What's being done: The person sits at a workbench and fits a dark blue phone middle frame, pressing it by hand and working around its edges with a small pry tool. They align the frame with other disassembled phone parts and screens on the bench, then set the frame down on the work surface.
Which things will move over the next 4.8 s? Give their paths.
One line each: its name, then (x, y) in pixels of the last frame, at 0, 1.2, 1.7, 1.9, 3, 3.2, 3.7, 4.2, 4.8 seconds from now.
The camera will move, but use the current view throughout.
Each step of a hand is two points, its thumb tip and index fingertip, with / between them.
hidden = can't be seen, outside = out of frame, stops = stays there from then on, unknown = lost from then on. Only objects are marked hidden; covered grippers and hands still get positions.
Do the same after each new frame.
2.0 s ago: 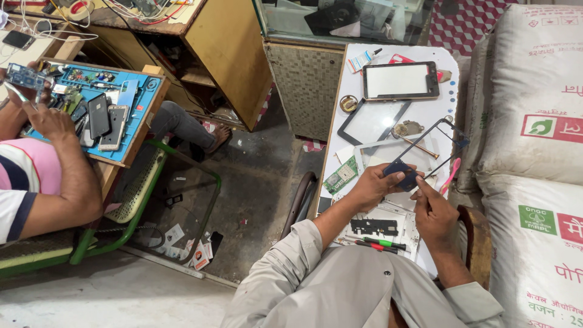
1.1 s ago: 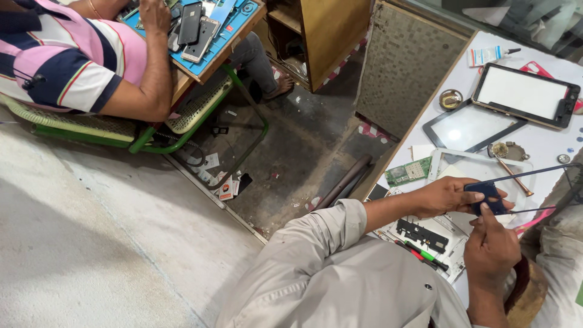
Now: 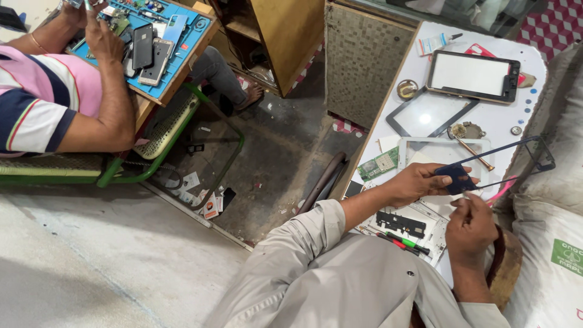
dark blue phone middle frame: (494, 166) (487, 176) (478, 167) (482, 174) (478, 155) (477, 153) (483, 157) (470, 152) (468, 152)
left hand: (449, 179)/(467, 172) (443, 178)/(455, 174) (436, 175)/(452, 175) (436, 177)/(452, 177) (441, 178)/(451, 172) (442, 175)/(452, 170) (443, 177)/(456, 175) (439, 176)/(442, 175) (438, 180)/(455, 177)
right hand: (462, 200)/(464, 195) (459, 200)/(462, 199) (462, 200)/(465, 200) (458, 202)/(462, 200) (472, 199)/(477, 197) (468, 198)/(474, 195) (470, 197)/(476, 194) (459, 199)/(465, 186) (469, 200)/(478, 188)

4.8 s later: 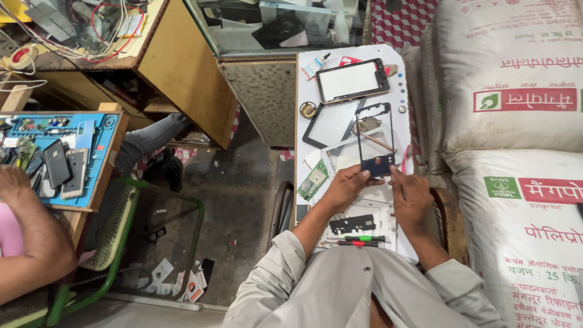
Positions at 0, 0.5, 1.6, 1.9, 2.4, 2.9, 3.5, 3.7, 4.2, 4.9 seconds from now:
left hand: (367, 173)/(378, 165) (373, 176)/(382, 171) (371, 181)/(376, 178) (372, 182)/(372, 177) (373, 183)/(369, 179) (373, 186)/(367, 182) (371, 183)/(372, 175) (372, 182)/(371, 175) (373, 181)/(372, 174) (373, 183)/(368, 180)
right hand: (393, 180)/(393, 167) (386, 184)/(385, 175) (384, 186)/(387, 182) stops

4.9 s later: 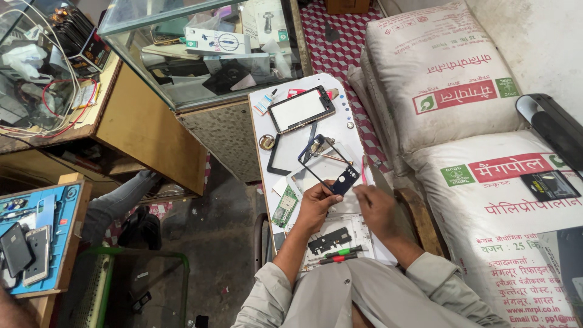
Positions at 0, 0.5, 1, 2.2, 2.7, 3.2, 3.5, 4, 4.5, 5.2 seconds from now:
dark blue phone middle frame: (329, 166) (332, 164) (338, 157) (335, 155) (335, 161) (325, 162) (325, 161) (323, 164) (327, 159) (363, 176)
left hand: (340, 198)/(335, 196) (341, 194)/(335, 193) (343, 192)/(337, 194) (334, 188)/(330, 189) (334, 193)/(329, 193) (330, 195)/(324, 197) (329, 195)/(323, 197) (334, 198)/(326, 203) (328, 194)/(324, 192) (339, 204)/(341, 195)
right hand: (354, 194)/(353, 192) (353, 192)/(354, 188) (351, 194)/(350, 190) (358, 192)/(349, 180) (357, 197)/(347, 183) (357, 202)/(354, 198) (368, 193)/(366, 182) (357, 204)/(350, 198) (369, 192)/(367, 181) (357, 203)/(348, 193)

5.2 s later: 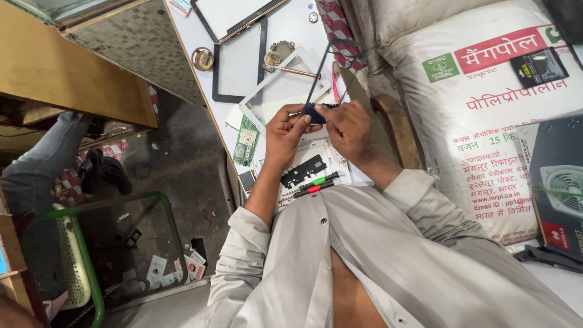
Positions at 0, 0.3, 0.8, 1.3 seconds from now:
dark blue phone middle frame: (332, 82) (332, 81) (304, 87) (288, 110)
left hand: (307, 118)/(308, 107) (310, 118)/(311, 106) (286, 121)/(280, 115) (229, 135)/(214, 129)
right hand: (327, 116)/(316, 107) (326, 118)/(316, 107) (331, 117)/(324, 106) (339, 113)/(336, 103)

